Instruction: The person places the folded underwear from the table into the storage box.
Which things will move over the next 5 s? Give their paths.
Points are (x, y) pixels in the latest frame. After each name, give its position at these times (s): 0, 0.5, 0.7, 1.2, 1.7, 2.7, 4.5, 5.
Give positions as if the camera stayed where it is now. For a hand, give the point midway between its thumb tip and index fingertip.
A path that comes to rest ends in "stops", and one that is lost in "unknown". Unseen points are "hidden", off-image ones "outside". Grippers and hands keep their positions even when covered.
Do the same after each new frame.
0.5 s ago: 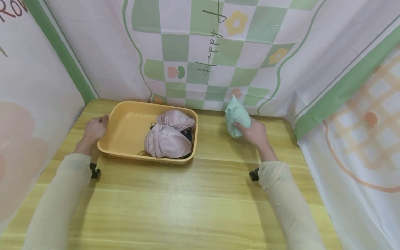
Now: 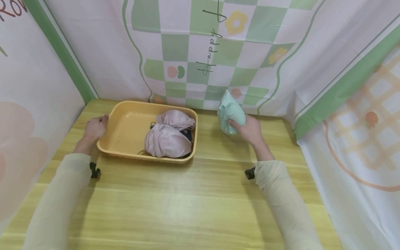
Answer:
folded mint green underwear: (231, 113) (222, 109) (220, 107) (210, 102) (198, 99) (164, 101) (116, 117) (115, 122)
right hand: (241, 120) (234, 118) (231, 117) (221, 111) (210, 107) (178, 109) (138, 128) (138, 130)

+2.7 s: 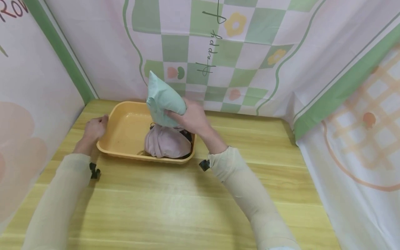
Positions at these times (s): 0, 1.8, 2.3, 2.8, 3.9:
folded mint green underwear: (164, 101) (116, 117) (115, 122) (118, 137) (124, 140)
right hand: (177, 109) (137, 128) (138, 130) (139, 137) (143, 130)

